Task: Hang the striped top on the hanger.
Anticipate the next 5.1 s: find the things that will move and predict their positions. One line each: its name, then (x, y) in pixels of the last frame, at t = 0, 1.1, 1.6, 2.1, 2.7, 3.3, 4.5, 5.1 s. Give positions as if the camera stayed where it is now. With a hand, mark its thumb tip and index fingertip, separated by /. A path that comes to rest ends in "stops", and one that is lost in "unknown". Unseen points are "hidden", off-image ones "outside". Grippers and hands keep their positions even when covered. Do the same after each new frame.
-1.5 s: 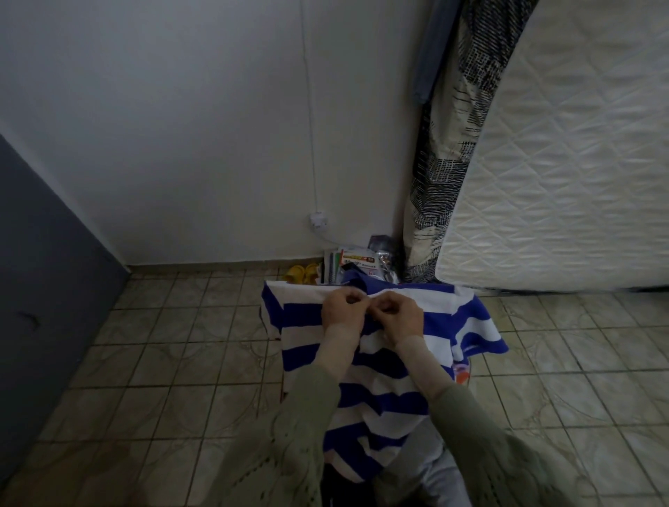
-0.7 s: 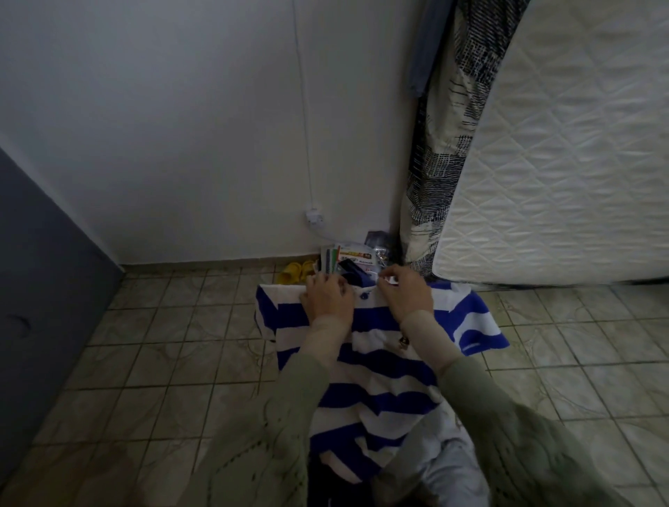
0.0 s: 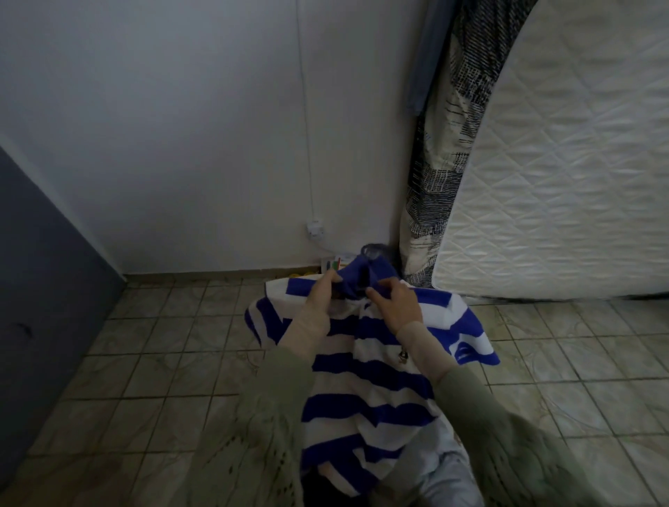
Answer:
blue and white striped polo shirt: (366, 378) (373, 392) (370, 398) (374, 396) (369, 404) (362, 351) (371, 335) (347, 321)
dark brownish plastic hanger: (368, 274) (367, 287) (365, 296) (370, 292) (370, 296) (380, 214) (372, 163) (364, 161)
left hand: (341, 282)/(344, 284) (339, 319)/(327, 305) (355, 312)/(348, 315) (353, 317)/(343, 306) (347, 314)/(338, 318) (325, 192)/(338, 215) (338, 121)/(348, 95) (346, 122)/(345, 122)
right hand: (365, 288)/(375, 284) (403, 313)/(407, 302) (387, 310)/(394, 305) (377, 311)/(375, 282) (365, 296)/(367, 284) (387, 168)/(385, 161) (362, 91)/(359, 80) (400, 124)/(398, 129)

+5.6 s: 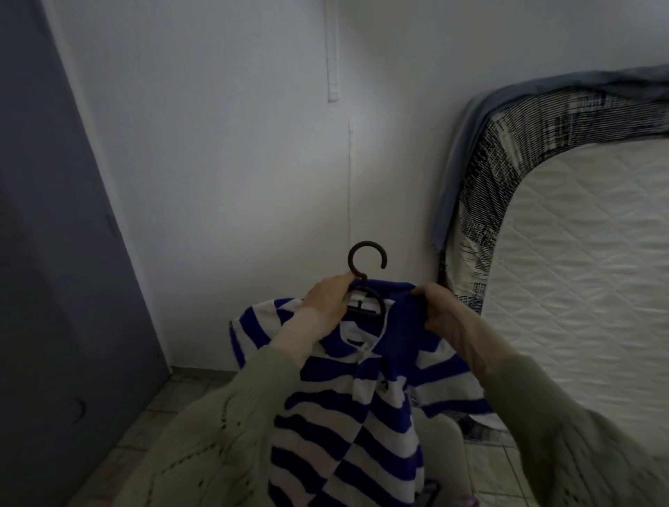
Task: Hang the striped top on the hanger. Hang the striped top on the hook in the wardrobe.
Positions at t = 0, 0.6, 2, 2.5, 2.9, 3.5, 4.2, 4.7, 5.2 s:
blue and white striped polo shirt: (350, 413) (360, 422) (351, 413) (352, 412) (335, 408) (297, 421) outside hidden hidden
dark brownish plastic hanger: (364, 312) (371, 318) (355, 301) (354, 291) (327, 286) (293, 296) (29, 442) hidden hidden
left hand: (348, 288)/(359, 274) (357, 299)/(370, 293) (338, 282)/(341, 268) (339, 263)/(341, 258) (322, 260)/(316, 271) (283, 274)/(257, 282) outside unknown
right hand: (404, 297)/(402, 301) (391, 296)/(387, 295) (397, 289)/(401, 284) (360, 277)/(365, 265) (340, 267)/(353, 266) (303, 278)/(305, 264) (58, 372)/(89, 358) unknown

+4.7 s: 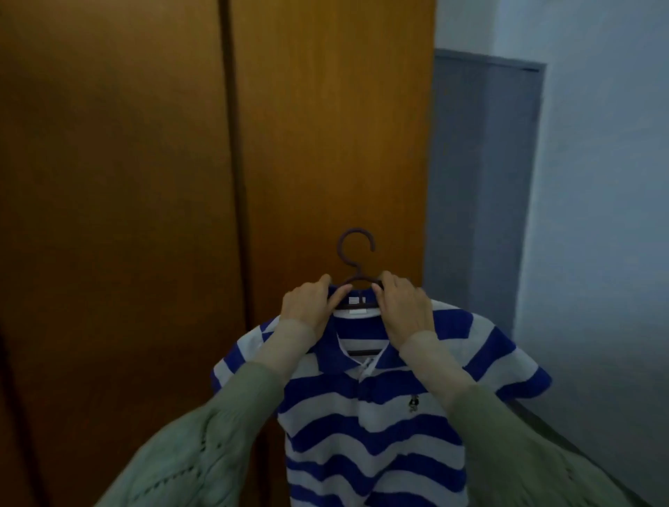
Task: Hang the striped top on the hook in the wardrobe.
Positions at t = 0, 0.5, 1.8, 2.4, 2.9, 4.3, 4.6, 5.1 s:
blue and white striped polo shirt: (374, 423) (161, 412) (23, 189) (43, 161) (40, 179) (18, 178) (30, 182) (55, 178)
dark brownish plastic hanger: (359, 304) (161, 296) outside outside outside outside stops
left hand: (350, 282)/(329, 291) (146, 281)/(139, 286) outside outside outside outside outside outside
right hand: (373, 280)/(376, 281) (179, 272)/(185, 267) outside outside outside/(22, 57) outside/(9, 89) outside/(16, 90) (22, 37)/(42, 53)

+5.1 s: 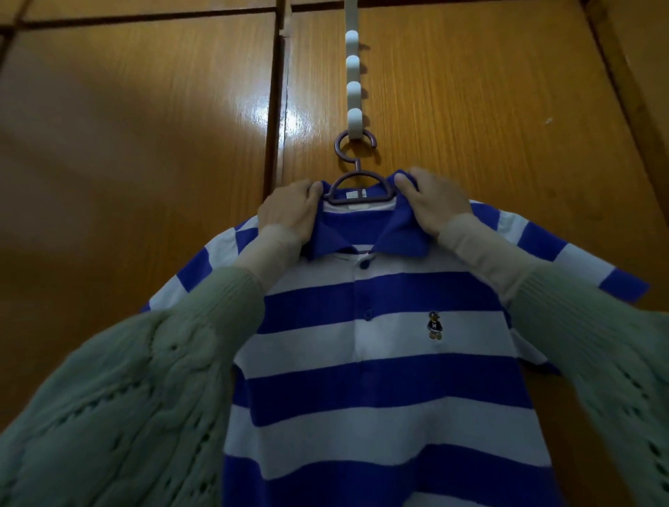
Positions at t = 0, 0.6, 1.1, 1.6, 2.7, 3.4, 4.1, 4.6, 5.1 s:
blue and white striped polo shirt: (374, 361) (379, 355) (396, 357) (385, 359) (384, 367) (382, 391) (383, 418) stops
left hand: (316, 177)/(317, 197) (306, 179)/(307, 194) (317, 209)/(343, 207) (308, 186)/(309, 207) (323, 196)/(321, 203) (314, 350)/(284, 311) unknown
right hand: (395, 171)/(398, 190) (408, 162)/(410, 181) (380, 201)/(384, 196) (335, 241)/(349, 245) (333, 227)/(337, 223) (441, 332)/(447, 287) (548, 431)/(551, 461) outside outside

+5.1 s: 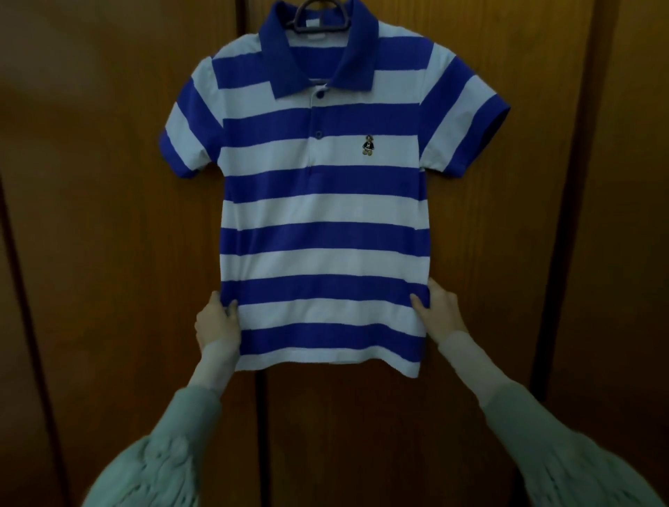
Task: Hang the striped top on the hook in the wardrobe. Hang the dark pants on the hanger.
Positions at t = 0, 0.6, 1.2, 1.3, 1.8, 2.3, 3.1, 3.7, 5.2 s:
left hand: (233, 301)/(228, 297) (295, 319)/(279, 287) (566, 478)/(571, 440) outside unknown
right hand: (411, 293)/(410, 280) (459, 335)/(460, 332) outside outside unknown

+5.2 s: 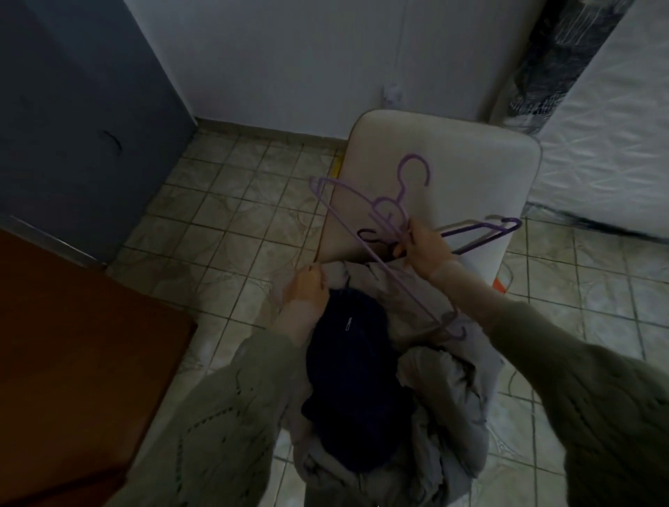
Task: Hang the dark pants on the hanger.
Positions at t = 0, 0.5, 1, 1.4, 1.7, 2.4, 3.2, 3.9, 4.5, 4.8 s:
light purple plastic hanger: (389, 235) (374, 250) (349, 237) (293, 127) hidden hidden hidden hidden hidden hidden
dark navy pants: (353, 376) (354, 376) (351, 382) (314, 349) (275, 285) hidden hidden hidden hidden hidden
left hand: (317, 277)/(318, 273) (331, 305)/(323, 298) (329, 305)/(310, 290) (321, 238)/(311, 233) (310, 108)/(294, 108) unknown
right hand: (402, 242)/(403, 238) (394, 252)/(392, 250) (376, 234)/(375, 235) (361, 159)/(365, 162) (394, 28)/outside unknown

